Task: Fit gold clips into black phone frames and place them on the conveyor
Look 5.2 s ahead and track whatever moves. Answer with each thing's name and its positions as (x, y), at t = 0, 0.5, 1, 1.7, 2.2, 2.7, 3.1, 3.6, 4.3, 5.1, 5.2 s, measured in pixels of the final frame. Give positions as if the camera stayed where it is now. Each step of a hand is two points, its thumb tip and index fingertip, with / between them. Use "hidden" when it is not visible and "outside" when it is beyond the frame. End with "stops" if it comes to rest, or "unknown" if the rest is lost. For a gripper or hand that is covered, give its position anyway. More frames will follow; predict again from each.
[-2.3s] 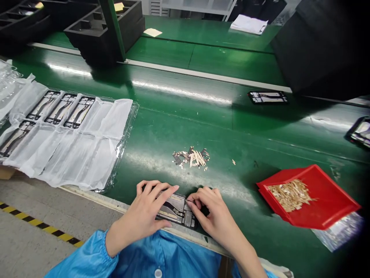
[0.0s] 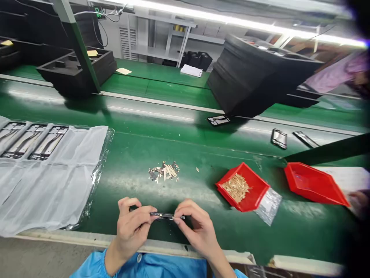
black phone frame: (162, 215) (161, 226) (173, 142) (214, 137) stops
black phone frame: outside outside outside outside outside outside hidden (156, 220) stops
left hand: (150, 210)/(150, 224) (154, 211)/(161, 211) (114, 195)/(106, 178) outside outside outside outside (156, 198)/(154, 196) (144, 182)/(145, 195) (151, 190)/(153, 179) (157, 202)/(160, 185)
right hand: (176, 218)/(175, 219) (173, 217)/(168, 211) (183, 145)/(181, 145) unknown

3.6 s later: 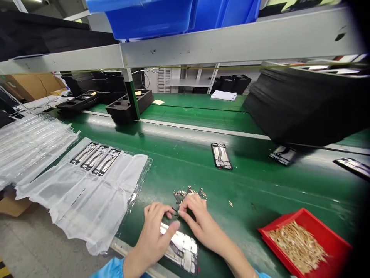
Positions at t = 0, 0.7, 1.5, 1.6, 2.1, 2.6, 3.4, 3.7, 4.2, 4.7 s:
black phone frame: (178, 247) (178, 247) (178, 247) (178, 247) (178, 247) (178, 247) (178, 247) (178, 247) (169, 236) (168, 235)
small black adhesive strip: (176, 211) (170, 211) (174, 210) (174, 216) (188, 232) (205, 258) (209, 258) (205, 259) (185, 237) (184, 236)
left hand: (178, 222)/(176, 220) (167, 202)/(167, 216) (173, 212)/(176, 202) (179, 227)/(183, 210) (192, 232)/(193, 245) (204, 268)/outside (211, 270)/(211, 265) (208, 270)/(206, 252) (167, 261)/(170, 219) (167, 266)/(171, 221)
right hand: (181, 210)/(183, 217) (174, 216)/(173, 220) (176, 214)/(175, 219) (177, 218)/(175, 222) (339, 272)/(337, 263) (216, 264)/(208, 258) outside/(330, 267) (237, 272)/(223, 262) (189, 238)/(188, 243) (188, 238)/(187, 241)

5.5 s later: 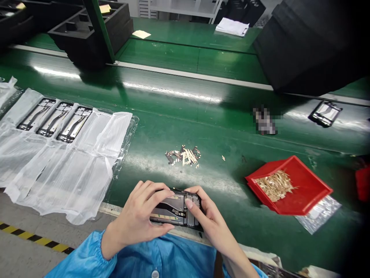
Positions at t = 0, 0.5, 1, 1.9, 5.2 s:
black phone frame: (176, 209) (178, 213) (172, 206) (166, 204) (314, 70)
left hand: (171, 223)/(172, 194) (169, 227)/(178, 184) (167, 197)/(168, 192) (162, 199)/(166, 206) unknown
right hand: (187, 199)/(184, 197) (195, 202)/(193, 194) (195, 204)/(190, 206) (186, 208)/(177, 207) (176, 165)/(183, 164)

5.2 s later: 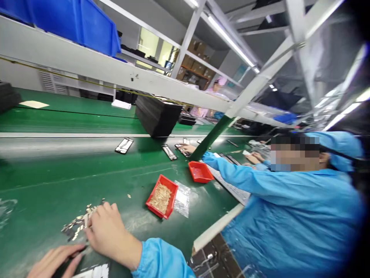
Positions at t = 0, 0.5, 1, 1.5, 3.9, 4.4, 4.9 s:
right hand: (84, 231)/(94, 224) (90, 232)/(97, 224) (83, 228)/(85, 231) (78, 227)/(77, 231) (93, 240)/(94, 237) outside (161, 203)/(156, 198)

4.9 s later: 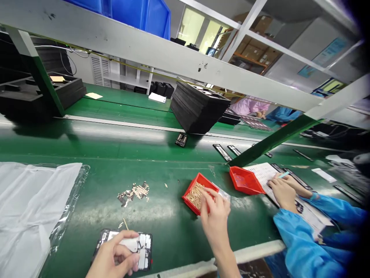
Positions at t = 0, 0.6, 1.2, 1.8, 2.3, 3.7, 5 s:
black phone frame: (125, 249) (125, 249) (125, 247) (124, 247) (127, 253) (118, 246) (153, 144)
right hand: (201, 201)/(196, 195) (145, 236)/(143, 239) (142, 233)/(143, 240) (142, 235)/(141, 236) (142, 236)/(143, 240) (144, 242)/(141, 245) (152, 167)/(154, 162)

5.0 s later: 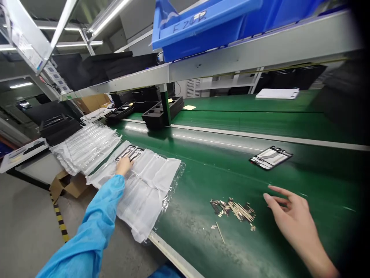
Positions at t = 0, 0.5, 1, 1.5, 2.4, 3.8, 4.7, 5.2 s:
black phone frame: (133, 157) (154, 165) (227, 271) (227, 271) (227, 271) (227, 271) (220, 268) (225, 273)
small black adhesive strip: (220, 232) (224, 235) (229, 247) (229, 254) (241, 260) outside (234, 258) (235, 254)
left hand: (134, 160)/(129, 159) (146, 167)/(147, 162) (229, 251)/(233, 255) (225, 255)/(227, 272) (241, 259)/(241, 265) outside outside/(219, 244) outside/(220, 255)
right hand: (263, 192)/(267, 187) (229, 242)/(229, 250) (238, 262)/(235, 266) (239, 272)/(230, 268) outside outside (244, 268)/(242, 273) (245, 274)/(239, 263)

